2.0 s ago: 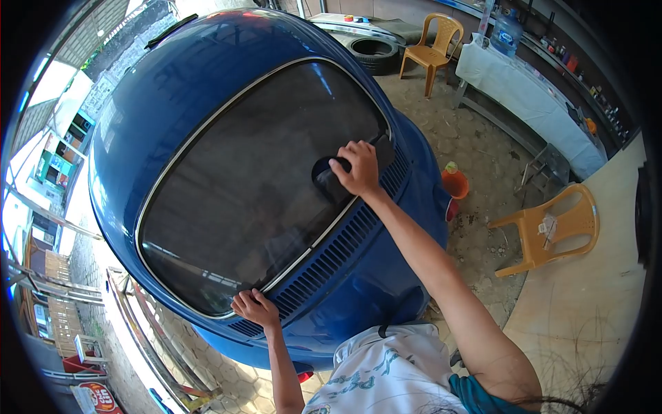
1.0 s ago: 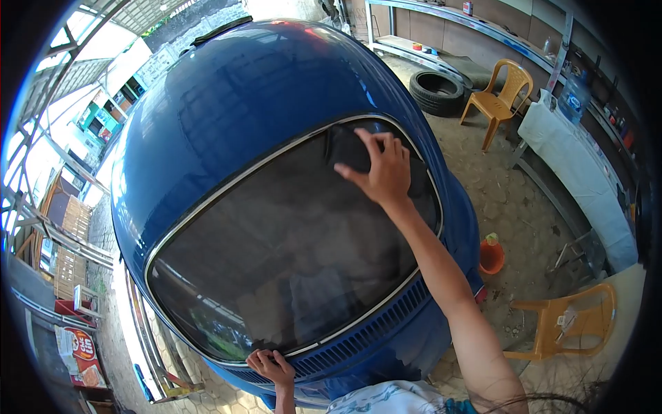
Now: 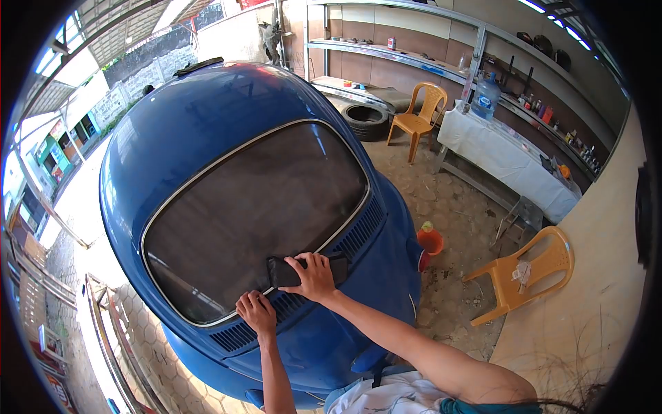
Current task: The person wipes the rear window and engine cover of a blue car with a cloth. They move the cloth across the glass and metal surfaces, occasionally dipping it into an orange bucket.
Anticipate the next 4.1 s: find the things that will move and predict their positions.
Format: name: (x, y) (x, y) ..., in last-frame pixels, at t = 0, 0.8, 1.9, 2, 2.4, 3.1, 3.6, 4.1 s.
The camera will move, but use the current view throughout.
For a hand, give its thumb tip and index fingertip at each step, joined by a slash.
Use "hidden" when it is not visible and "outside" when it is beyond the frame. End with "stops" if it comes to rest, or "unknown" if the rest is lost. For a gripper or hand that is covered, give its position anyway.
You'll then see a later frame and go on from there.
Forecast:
dark grey folded cloth: (305, 271) (334, 312) (371, 284) (375, 268) (380, 233) (373, 212) (364, 247) (305, 273)
left hand: (258, 294)/(254, 294) (257, 305)/(252, 293) (295, 278)/(286, 269) (304, 268)/(296, 259) (322, 250)/(313, 242) (322, 253)/(321, 240) (278, 296)/(267, 289) (262, 308)/(251, 301)
right hand: (281, 289)/(288, 258) (309, 308)/(332, 286) (359, 278)/(380, 267) (361, 264)/(382, 254) (358, 233)/(372, 211) (352, 210)/(366, 189) (344, 250)/(358, 226) (284, 289)/(285, 258)

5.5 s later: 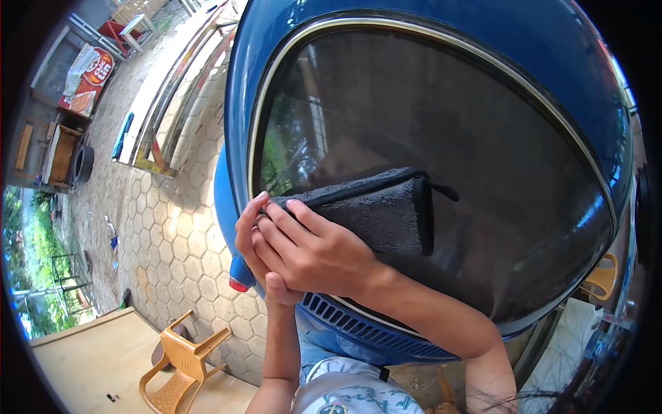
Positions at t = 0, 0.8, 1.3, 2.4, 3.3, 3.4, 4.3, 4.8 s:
dark grey folded cloth: (357, 214) (241, 170) (236, 69) (235, 101) (237, 102) (228, 114) (358, 207) (441, 181)
left hand: (268, 273)/(235, 204) (268, 191)/(219, 163) (254, 53)/(227, 67) (249, 70)/(223, 78) (253, 71)/(220, 69) (235, 75)/(220, 83) (395, 235)/(366, 172) (486, 243)/(489, 164)
right hand: (274, 246)/(266, 226) (394, 133)/(408, 121) (305, 234)/(307, 219) (483, 135)/(519, 89) (487, 144)/(515, 103) (486, 143)/(514, 103) (558, 149)/(562, 131) (599, 163)/(604, 160)

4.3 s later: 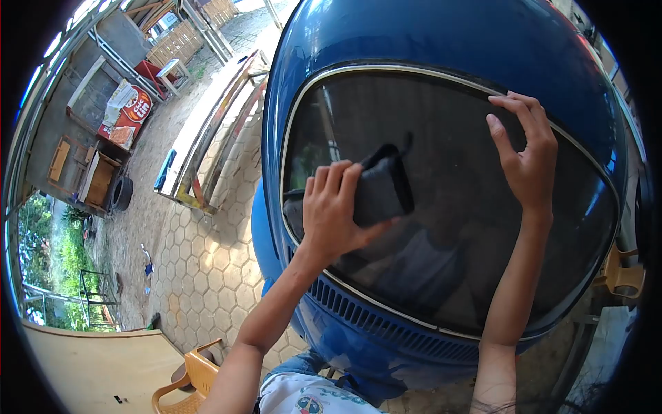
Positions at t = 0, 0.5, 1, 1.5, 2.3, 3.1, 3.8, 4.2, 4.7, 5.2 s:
dark grey folded cloth: (357, 197) (406, 164) (425, 216) (410, 257) (356, 284) (299, 305) (286, 273) (283, 253) (318, 160) (331, 162)
left hand: (389, 219)/(359, 170) (462, 213)/(438, 143) (466, 256)/(458, 198) (447, 280)/(436, 236) (386, 294)/(356, 262) (307, 289)/(292, 283) (293, 253)/(279, 251) (280, 225)/(271, 226) (346, 178)/(313, 134) (359, 183)/(324, 141)
right hand: (495, 116)/(494, 101) (558, 121)/(564, 118) (564, 136)/(575, 131) (569, 137)/(580, 141) (569, 133)/(577, 134) (566, 129)/(574, 123) (567, 133)/(572, 124) (568, 134)/(573, 126) stops

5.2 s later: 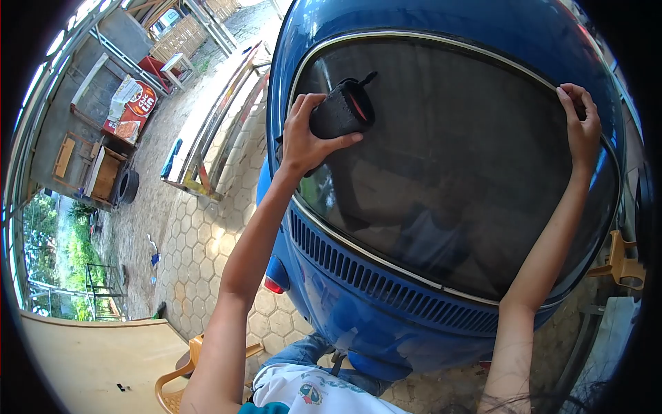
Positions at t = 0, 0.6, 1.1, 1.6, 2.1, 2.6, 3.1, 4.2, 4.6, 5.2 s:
dark grey folded cloth: (331, 119) (337, 175) (348, 167) (403, 193) (470, 260) (494, 283) (485, 278) (331, 204) (284, 165) (280, 206)
left hand: (358, 137)/(325, 101) (355, 196)/(334, 150) (374, 188)/(340, 150) (435, 214)/(396, 173) (510, 262)/(507, 228) (494, 305)/(518, 285) (365, 255)/(355, 234) (309, 247)/(297, 230) (308, 273)/(299, 259) (301, 322)/(303, 319)
right hand: (562, 89)/(562, 86) (560, 87)/(560, 84) (560, 86)/(560, 83) (548, 103)/(556, 93) (521, 247)/(527, 226) (514, 296)/(528, 270) (491, 287)/(510, 263) (333, 222)/(336, 185) (283, 175)/(268, 152) (284, 214)/(265, 193)

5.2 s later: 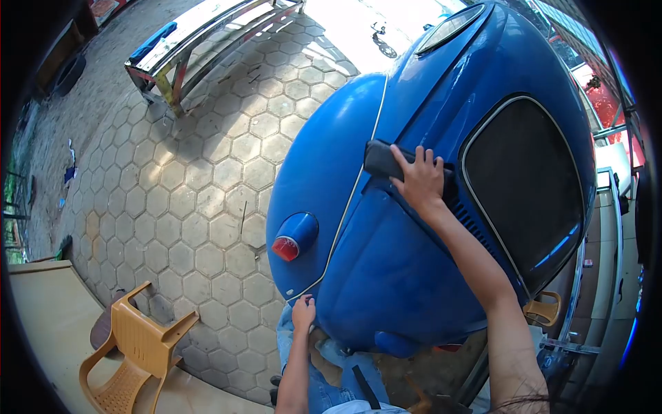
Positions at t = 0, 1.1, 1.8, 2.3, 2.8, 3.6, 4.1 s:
dark grey folded cloth: (405, 169) (367, 296) (384, 306) (475, 296) (479, 320) (471, 328) (457, 339)
left hand: (312, 299)/(309, 295) (298, 321)/(297, 321) (325, 303)/(328, 299) (449, 279)/(457, 269) (432, 278)/(446, 258) (463, 306)/(477, 295) (476, 312)/(488, 304)
right hand: (396, 177)/(394, 145) (362, 303)/(351, 290) (376, 312)/(371, 297) (458, 297)/(487, 291) (468, 321)/(489, 317) (472, 328)/(473, 331) (463, 340)/(455, 339)

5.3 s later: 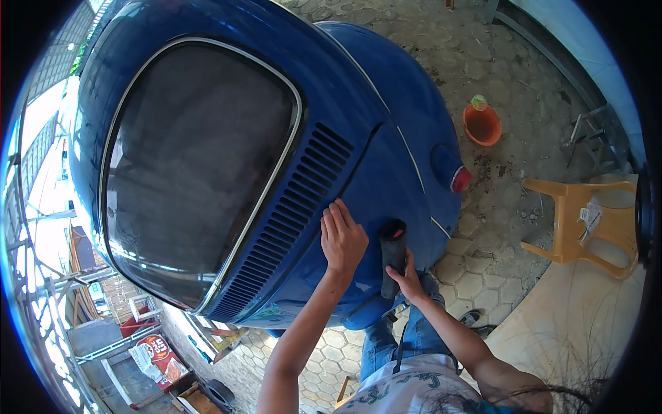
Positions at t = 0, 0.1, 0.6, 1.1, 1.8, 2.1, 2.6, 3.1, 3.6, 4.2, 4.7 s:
dark grey folded cloth: (393, 256) (393, 256) (392, 256) (394, 254) (316, 219) (239, 267) (164, 213) (117, 229) (172, 294) (140, 267) (123, 265)
left hand: (348, 223)/(335, 200) (352, 214)/(340, 190) (373, 161)/(366, 153) (381, 161)/(375, 137) (284, 298)/(270, 284) (216, 289)/(198, 277) (208, 289)/(187, 276) (204, 293)/(180, 289) (190, 312)/(177, 312) (140, 275)/(134, 270) (115, 272)/(112, 267)
right hand: (386, 267)/(401, 246) (386, 268)/(401, 247) (385, 268)/(400, 247) (387, 265)/(404, 244) (293, 235)/(316, 196) (229, 298)/(222, 270) (147, 218)/(150, 201) (103, 241)/(102, 225) (182, 314)/(167, 301) (133, 262)/(127, 252) (112, 263)/(108, 258)

